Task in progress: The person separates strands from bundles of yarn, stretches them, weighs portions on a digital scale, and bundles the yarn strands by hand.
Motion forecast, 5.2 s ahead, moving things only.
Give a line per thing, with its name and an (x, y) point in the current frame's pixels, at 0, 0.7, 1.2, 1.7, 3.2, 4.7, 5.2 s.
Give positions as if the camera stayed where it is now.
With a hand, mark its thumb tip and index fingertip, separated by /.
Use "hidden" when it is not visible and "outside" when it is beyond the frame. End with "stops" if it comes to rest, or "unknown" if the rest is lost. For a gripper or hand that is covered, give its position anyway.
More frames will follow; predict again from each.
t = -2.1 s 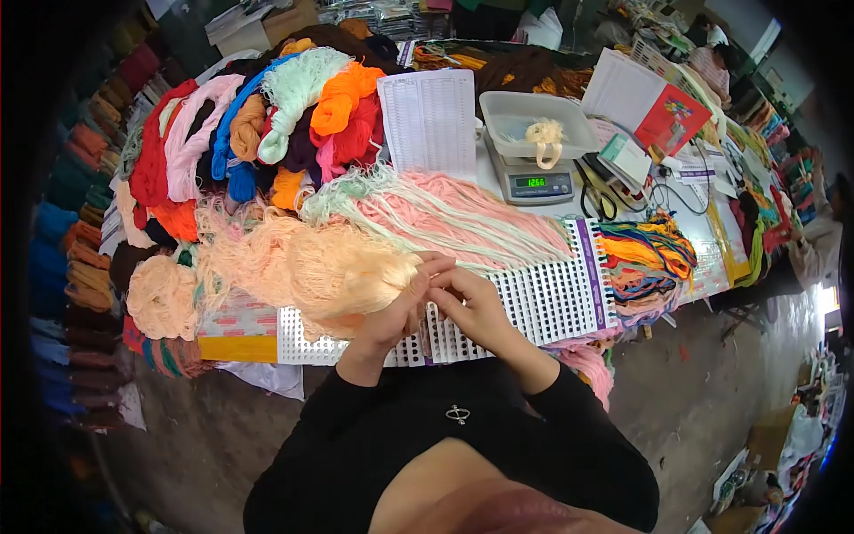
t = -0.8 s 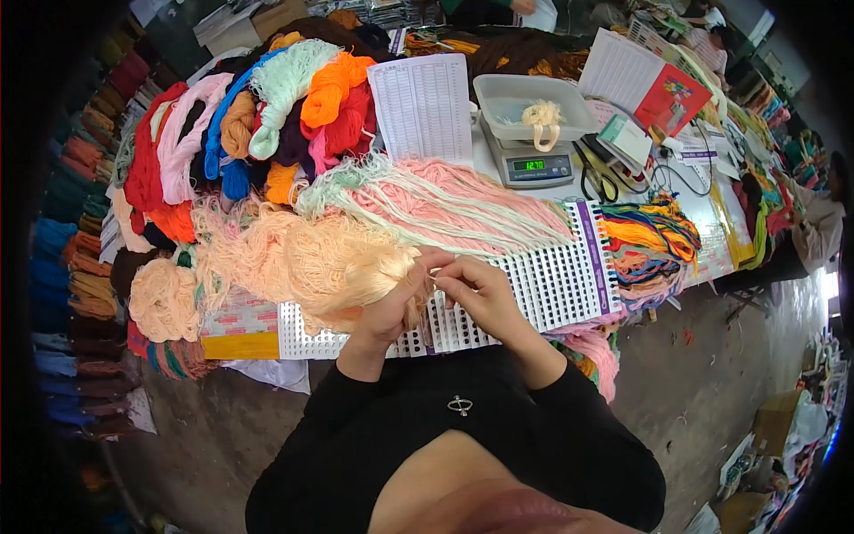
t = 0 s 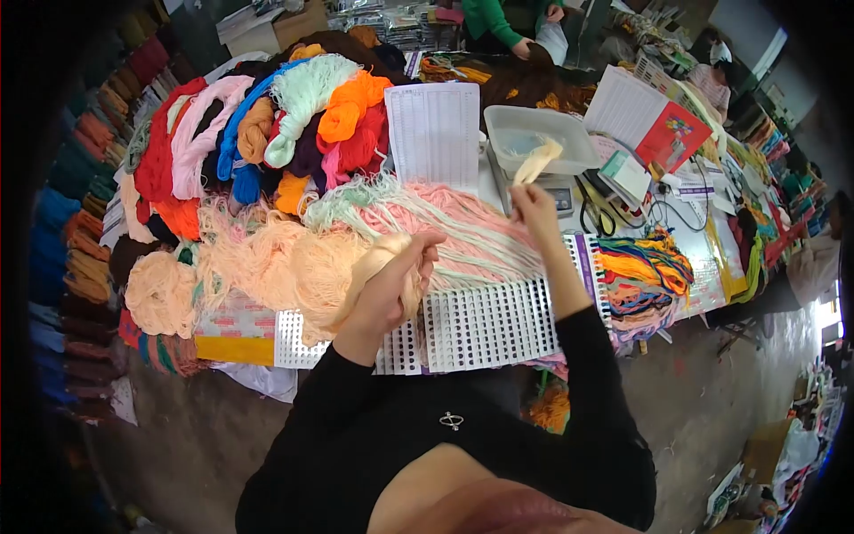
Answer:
large peach yarn bundle: (344, 274) (364, 270) (364, 268) (365, 268) (309, 254) (301, 274) (330, 269)
small peach yarn bundle: (535, 163) (489, 209) (487, 210) (485, 208) (569, 198) (538, 144) (540, 153)
left hand: (420, 238)/(438, 239) (468, 236)/(475, 243) (474, 235)/(486, 243) (473, 242)/(483, 242) (234, 173)/(243, 154) (250, 242)/(257, 243) (274, 228)/(280, 231)
right hand: (515, 189)/(510, 194) (497, 247)/(479, 252) (498, 250)/(481, 259) unknown

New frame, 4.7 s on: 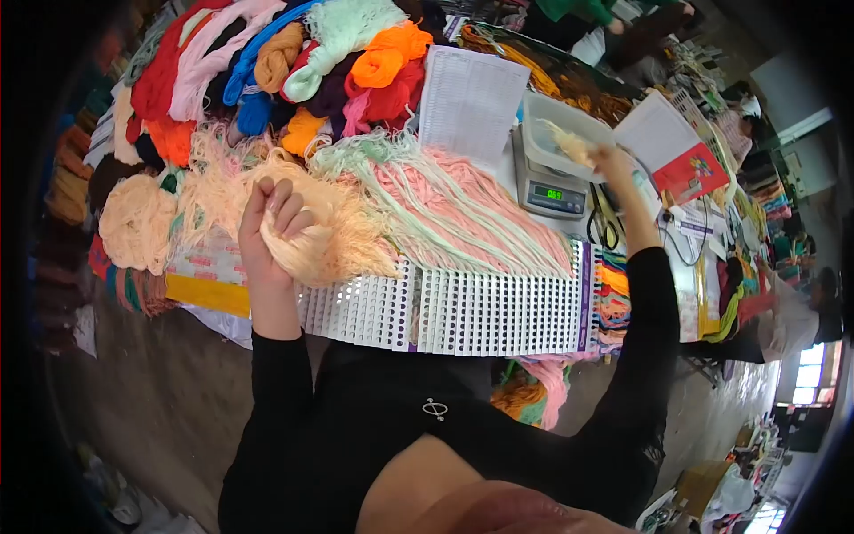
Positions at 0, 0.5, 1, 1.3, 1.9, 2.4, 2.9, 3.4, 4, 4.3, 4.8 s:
large peach yarn bundle: (314, 234) (349, 234) (349, 243) (358, 243) (366, 248) (373, 227) (403, 254) (390, 257) (384, 242) (362, 258) (344, 256)
left hand: (256, 185)/(266, 188) (290, 173)/(299, 179) (289, 181)/(299, 188) (309, 184)/(322, 189) (315, 187)/(322, 188) (314, 193)/(321, 197) (422, 347)/(432, 373) (360, 272)/(372, 292) (305, 201)/(325, 210) (297, 212)/(325, 216) (304, 211)/(339, 211)
right hand: (593, 151)/(592, 153) (559, 206)/(549, 188) (542, 250)/(488, 240) (639, 333)/(569, 321) (635, 457)/(561, 468) (613, 440)/(543, 431) (590, 466)/(522, 458) (574, 493)/(522, 492) (504, 423)/(465, 399) (565, 200)/(566, 194) (525, 190)/(527, 199)

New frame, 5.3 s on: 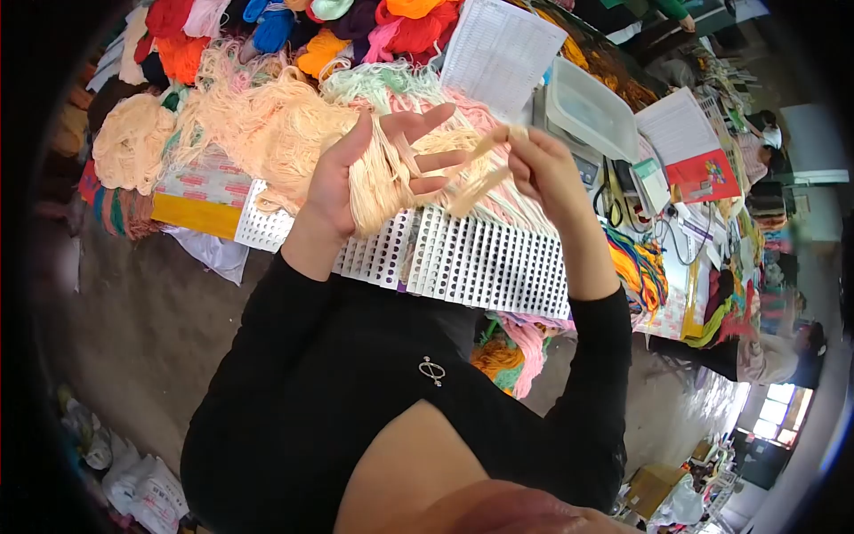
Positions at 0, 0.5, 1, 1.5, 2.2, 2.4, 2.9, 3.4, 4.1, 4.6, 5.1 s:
large peach yarn bundle: (314, 150) (318, 151) (334, 155) (342, 156) (326, 148) (316, 146) (324, 145) (330, 155) (327, 136) (344, 165) (348, 165)
small peach yarn bundle: (478, 167) (452, 179) hidden hidden hidden hidden hidden hidden hidden hidden hidden
small peach yarn bundle: hidden hidden hidden hidden (552, 176) (578, 214) (651, 218) (678, 106) (596, 123) stops
left hand: (359, 108)/(421, 111) (380, 116)/(437, 124) (420, 132)/(468, 131) (410, 129)/(457, 131) (215, 66)/(223, 75) (162, 79)/(174, 77) (247, 62)/(286, 47) (274, 101)/(296, 114) (355, 130)/(397, 143) (420, 168)/(451, 171) (415, 158)/(447, 170)
right hand: (511, 136)/(491, 143) (480, 174)/(478, 155) (445, 169)/(445, 168) (460, 174)/(466, 170) (659, 219)/(651, 220) (691, 278)/(687, 281) (788, 200)/(776, 184) unknown

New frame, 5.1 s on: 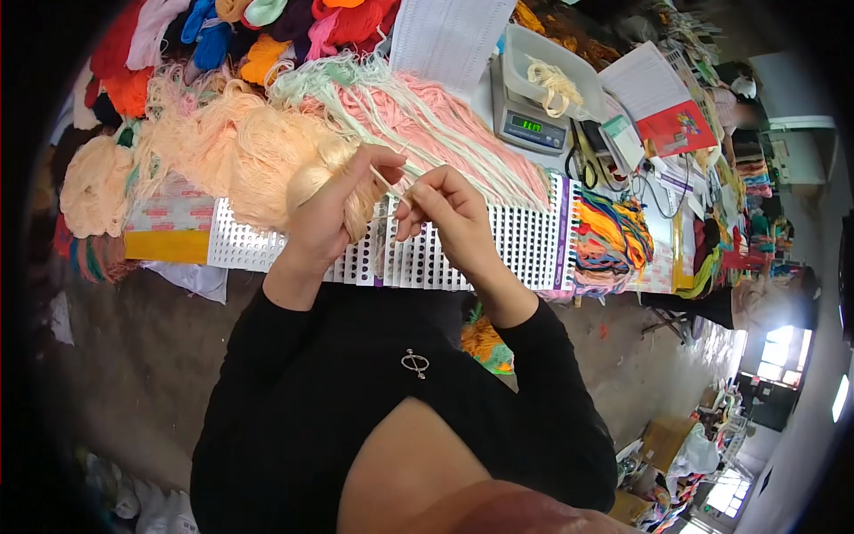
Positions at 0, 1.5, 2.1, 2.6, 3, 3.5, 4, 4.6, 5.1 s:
large peach yarn bundle: (294, 174) (299, 166) (276, 168) (292, 181) (280, 179) (284, 182) (296, 176) (302, 173) (242, 148)
small peach yarn bundle: (554, 87) (554, 87) (527, 90) (406, 134) (358, 180) hidden hidden hidden hidden
small peach yarn bundle: hidden hidden hidden hidden hidden hidden hidden (450, 178) (552, 209)
left hand: (361, 153)/(398, 159) (375, 168)/(387, 189) (270, 121)/(321, 112) (328, 121)/(404, 117) (318, 118)/(402, 112) (375, 146)/(426, 134) (391, 148)/(439, 143) (313, 161)/(335, 168) (94, 126)/(106, 108)
right hand: (423, 187)/(415, 194) (486, 157)/(482, 148) (484, 137)/(485, 150) (461, 119)/(452, 135) (427, 200)/(420, 178) (409, 180)/(413, 177) (404, 191)/(407, 182) (520, 174)/(508, 186) (683, 248)/(678, 251)

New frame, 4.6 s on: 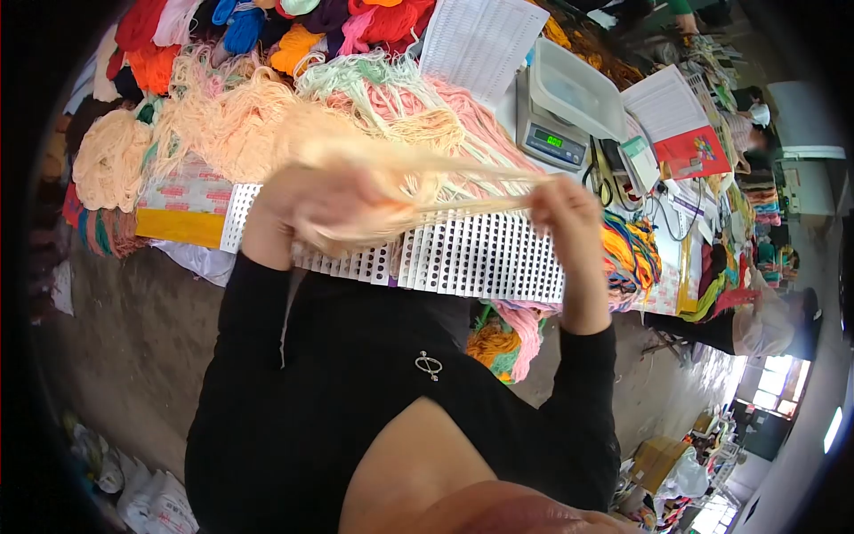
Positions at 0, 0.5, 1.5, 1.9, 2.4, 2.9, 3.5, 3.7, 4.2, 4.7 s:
large peach yarn bundle: (334, 167) (265, 136) (274, 145) (261, 150) (260, 151) (300, 159) (322, 158) (317, 161) (330, 159) (318, 161)
small peach yarn bundle: (480, 187) (566, 223) (671, 80) (568, 93) (572, 98) (572, 98) (572, 98) (573, 95) (441, 207) (440, 203)
left hand: (345, 155)/(367, 165) (116, 98)/(129, 81) (170, 131)/(185, 114) (155, 138)/(167, 130) (164, 122)/(180, 107) (284, 122)/(337, 115) (352, 125)/(402, 130) (354, 127)/(408, 135) (372, 119)/(430, 121) (378, 126)/(444, 137)
right hand: (547, 189)/(534, 200) (691, 271)/(686, 274) (755, 62)/(745, 52) (583, 126)/(591, 119) (457, 106)/(452, 99) (440, 140)/(427, 138) (600, 139)/(605, 135) (570, 124)/(578, 121) (460, 215)/(454, 234) (449, 229)/(443, 229)

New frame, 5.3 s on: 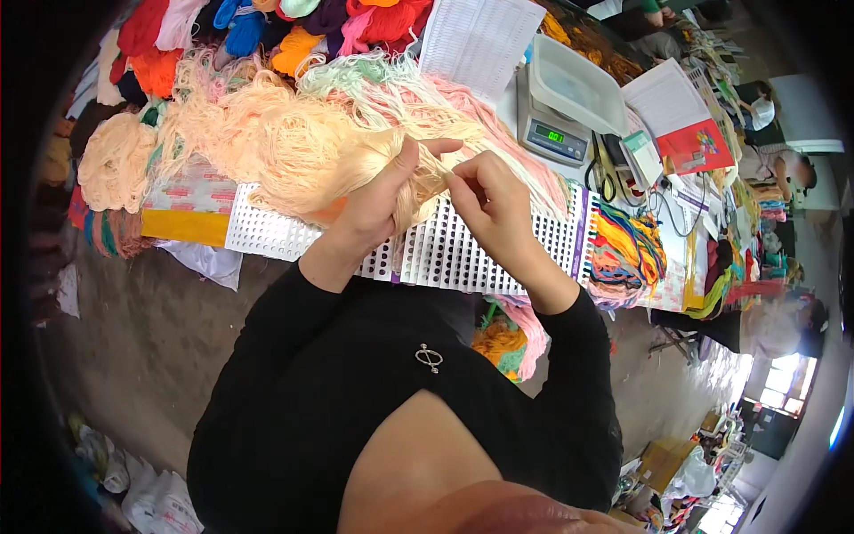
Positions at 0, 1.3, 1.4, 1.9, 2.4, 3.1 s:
large peach yarn bundle: (331, 160) (273, 145) (267, 145) (285, 147) (285, 156) (341, 149)
small peach yarn bundle: hidden (595, 224) (610, 253) (665, 95) (591, 91) (571, 84)
left hand: (408, 136)/(459, 142) (130, 120)/(138, 107) (121, 126)/(132, 106) (217, 103)/(239, 94) (231, 125)/(277, 122) (433, 155)/(461, 159)
right hand: (451, 182)/(460, 179) (702, 264)/(699, 267) (704, 262)/(699, 264) unknown

